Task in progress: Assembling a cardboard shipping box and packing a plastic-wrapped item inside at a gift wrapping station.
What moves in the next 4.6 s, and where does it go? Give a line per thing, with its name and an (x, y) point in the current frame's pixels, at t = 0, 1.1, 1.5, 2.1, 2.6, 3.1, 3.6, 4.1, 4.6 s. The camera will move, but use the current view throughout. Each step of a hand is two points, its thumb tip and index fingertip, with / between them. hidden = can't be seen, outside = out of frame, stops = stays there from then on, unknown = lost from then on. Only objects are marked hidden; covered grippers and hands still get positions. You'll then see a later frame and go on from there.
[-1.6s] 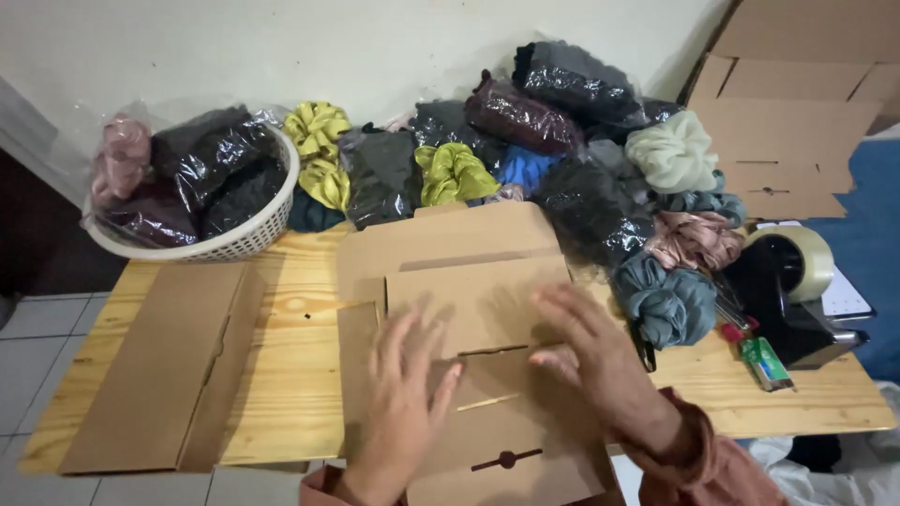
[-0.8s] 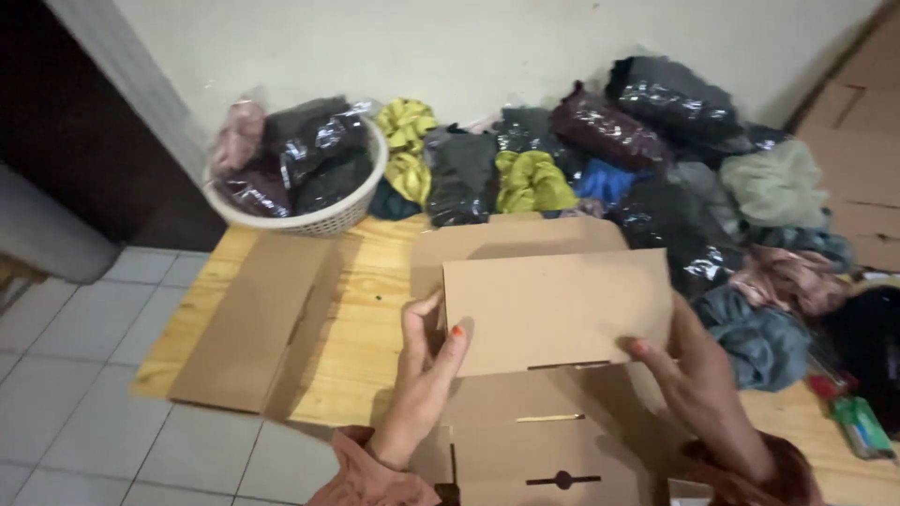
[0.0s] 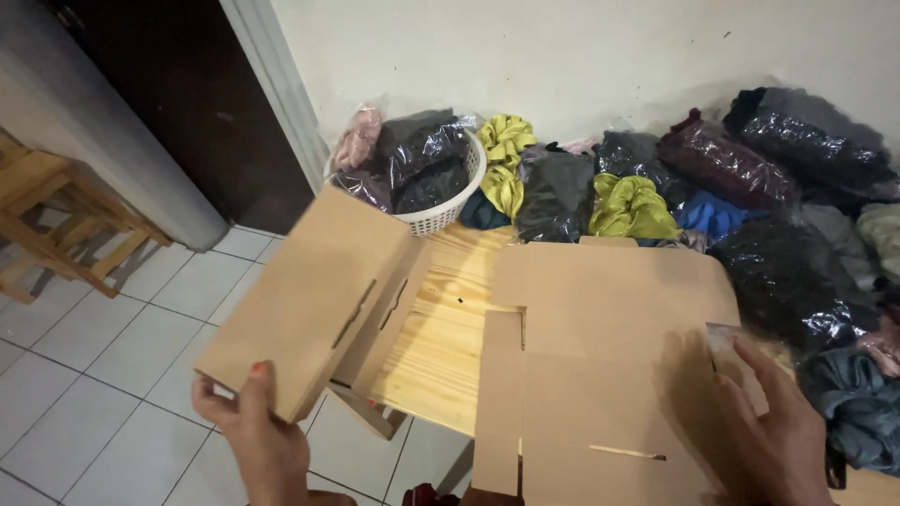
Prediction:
closed brown cardboard box: (309, 302) (336, 294) stops
foldable cardboard mailer box: (607, 382) (607, 382) (618, 381) (619, 387) (618, 382) (625, 384) (624, 381) (620, 381) (619, 368)
left hand: (275, 394)/(271, 365) (284, 352)/(254, 352) unknown
right hand: (726, 381)/(738, 346) (722, 386)/(716, 360) outside/(640, 465) outside/(624, 488) (753, 458)/(780, 417) (741, 454)/(746, 410) (768, 462)/(750, 425) (769, 480)/(743, 449) (727, 460)/(725, 443)

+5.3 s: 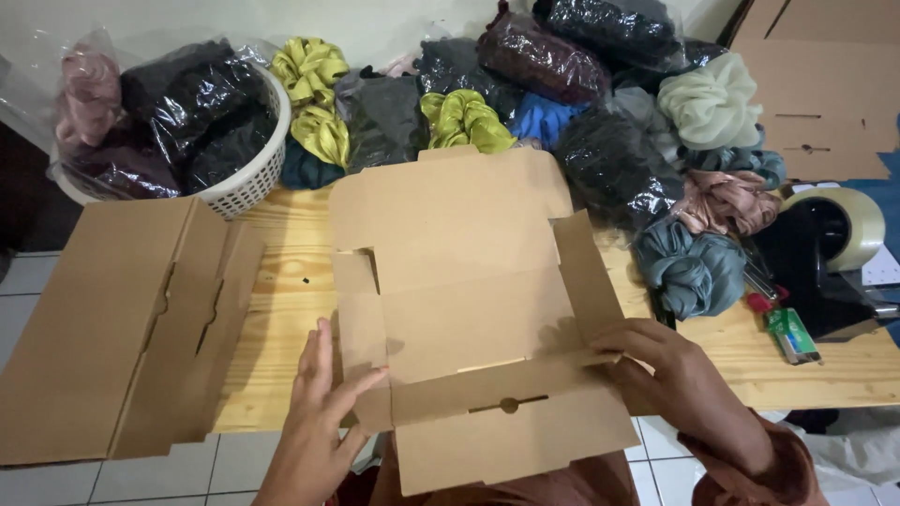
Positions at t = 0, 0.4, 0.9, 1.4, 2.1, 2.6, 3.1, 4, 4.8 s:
left hand: (358, 422)/(391, 376) (423, 474)/(419, 419) (395, 412)/(386, 424) (438, 412)/(421, 380) (443, 408)/(426, 370) (442, 445)/(448, 428) (441, 487)/(442, 460) (430, 453)/(423, 447) (331, 429)/(360, 425)
right hand: (607, 363)/(593, 347) (613, 363)/(594, 342) (625, 349)/(606, 336) (621, 353)/(613, 343) (623, 342)/(611, 337) (622, 356)/(607, 343) (618, 390)/(601, 376) (639, 435)/(587, 375) (618, 427)/(584, 398)

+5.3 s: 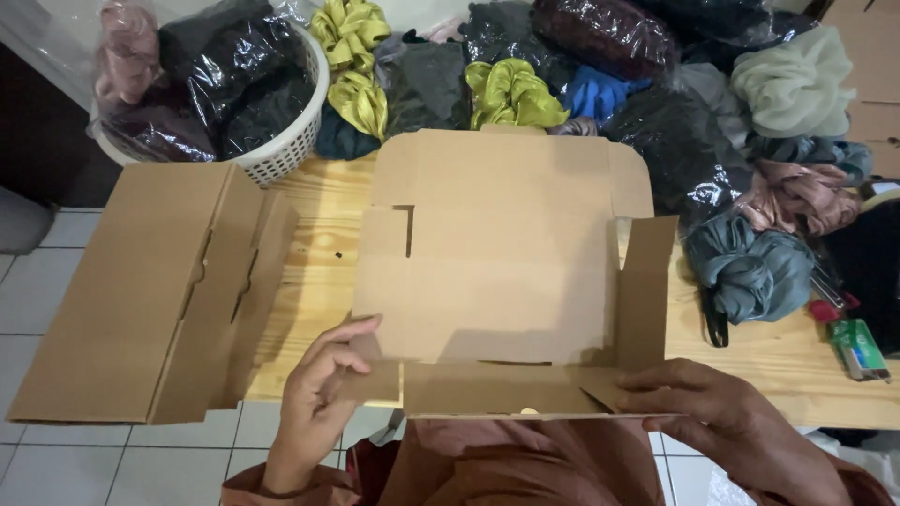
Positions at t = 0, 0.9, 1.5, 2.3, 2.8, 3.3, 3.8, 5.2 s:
foldable cardboard mailer box: (509, 288) (517, 287) (512, 285) (526, 278) (521, 274) (520, 272) (519, 268) hidden
left hand: (368, 378)/(367, 375) (399, 348)/(395, 294) (415, 297)/(389, 243) (432, 316)/(425, 260) (430, 311)/(417, 264) (435, 386)/(413, 318) (466, 375)/(443, 303) unknown
right hand: (655, 423)/(620, 404) (640, 426)/(606, 412) (642, 418)/(618, 414) (638, 358)/(636, 313) (606, 376)/(582, 329) (582, 373)/(590, 362) (564, 375)/(582, 371) (290, 48)/outside

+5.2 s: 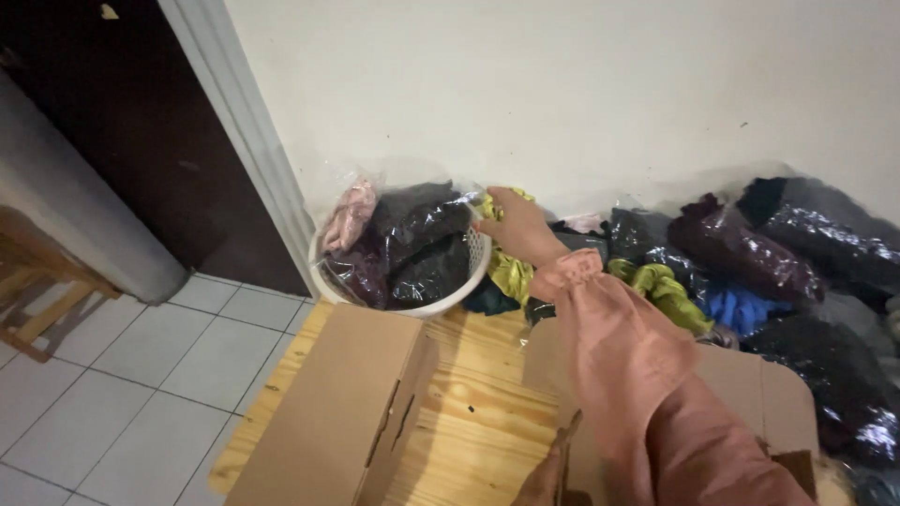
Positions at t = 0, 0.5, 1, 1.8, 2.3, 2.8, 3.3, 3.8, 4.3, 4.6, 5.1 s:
foldable cardboard mailer box: hidden hidden hidden (683, 491) (684, 484) (701, 487) (684, 473) (674, 473) (676, 481) (677, 482) (681, 488)
plastic-wrapped black fabric bundle: (422, 218) (424, 223) (501, 215) outside outside outside outside outside outside outside outside
right hand: (472, 223)/(487, 189) (461, 217)/(476, 227) (556, 176)/(551, 179) (615, 436)/(599, 424) outside/(633, 493) outside/(662, 481) outside/(804, 457) (813, 499)/(795, 481) (815, 505)/outside (804, 494)/(799, 498) outside

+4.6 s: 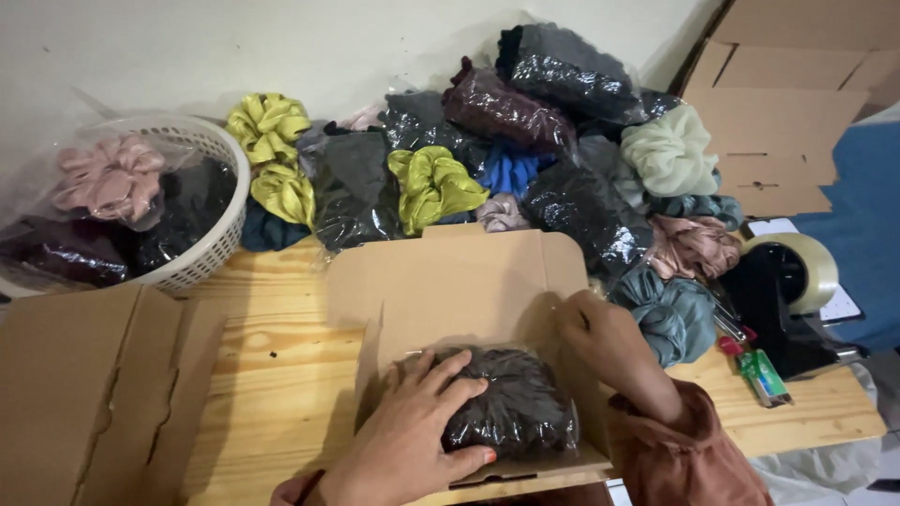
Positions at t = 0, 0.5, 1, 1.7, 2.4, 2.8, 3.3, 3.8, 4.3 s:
foldable cardboard mailer box: (471, 351) (472, 356) (473, 360) (464, 367) (456, 389) (455, 403) (443, 390) (449, 400) (456, 391)
plastic-wrapped black fabric bundle: (492, 402) (492, 406) (493, 406) (478, 395) (479, 426) (483, 451) (469, 446) (496, 446) (490, 443)
left hand: (491, 453)/(486, 386) (490, 451)/(483, 390) (499, 452)/(489, 381) (367, 376)/(373, 380) (453, 454)/(446, 375) (444, 497)/(450, 451) (449, 474)/(483, 420) (455, 483)/(492, 446) (455, 491)/(490, 444)
right hand: (571, 321)/(571, 324) (582, 337)/(580, 336) (525, 444)/(509, 355) (522, 420)/(511, 341) (541, 435)/(498, 379) (540, 485)/(509, 433) (524, 472)/(494, 428) (562, 332)/(556, 300) (572, 323)/(577, 328)

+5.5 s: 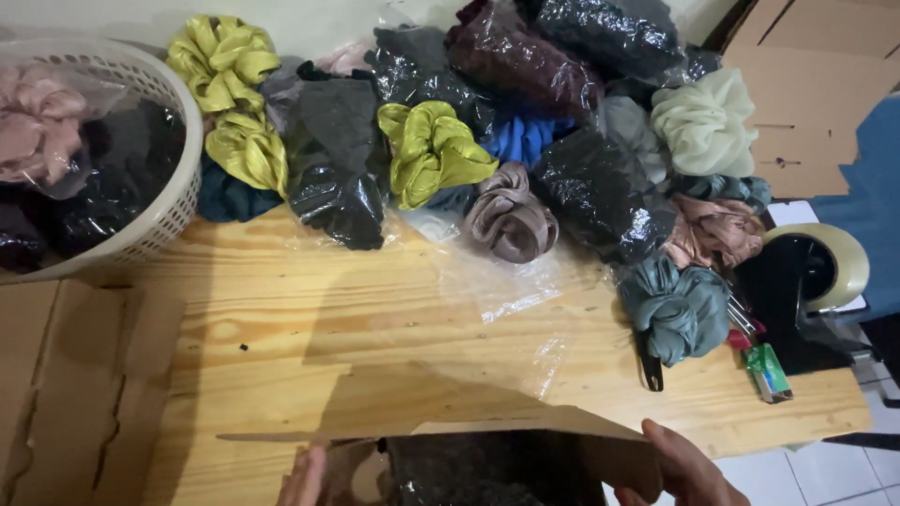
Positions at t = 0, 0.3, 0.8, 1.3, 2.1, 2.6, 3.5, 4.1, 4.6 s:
foldable cardboard mailer box: (471, 457) (474, 438) (461, 419) (445, 425) (465, 445) (475, 454) (490, 452) (493, 406) (491, 409)
left hand: (325, 499)/(313, 472) (345, 461)/(343, 475) (427, 505)/(382, 450) (418, 500)/(369, 423) outside/(380, 452) outside/(372, 463) outside/(385, 421) (432, 504)/(389, 421) (435, 492)/(399, 424)
right hand: (621, 492)/(650, 422) (626, 465)/(656, 387) (621, 432)/(623, 398) outside/(503, 433) (377, 407)/(320, 438) (371, 432)/(321, 466) outside (492, 502)/(504, 470) outside/(506, 496)

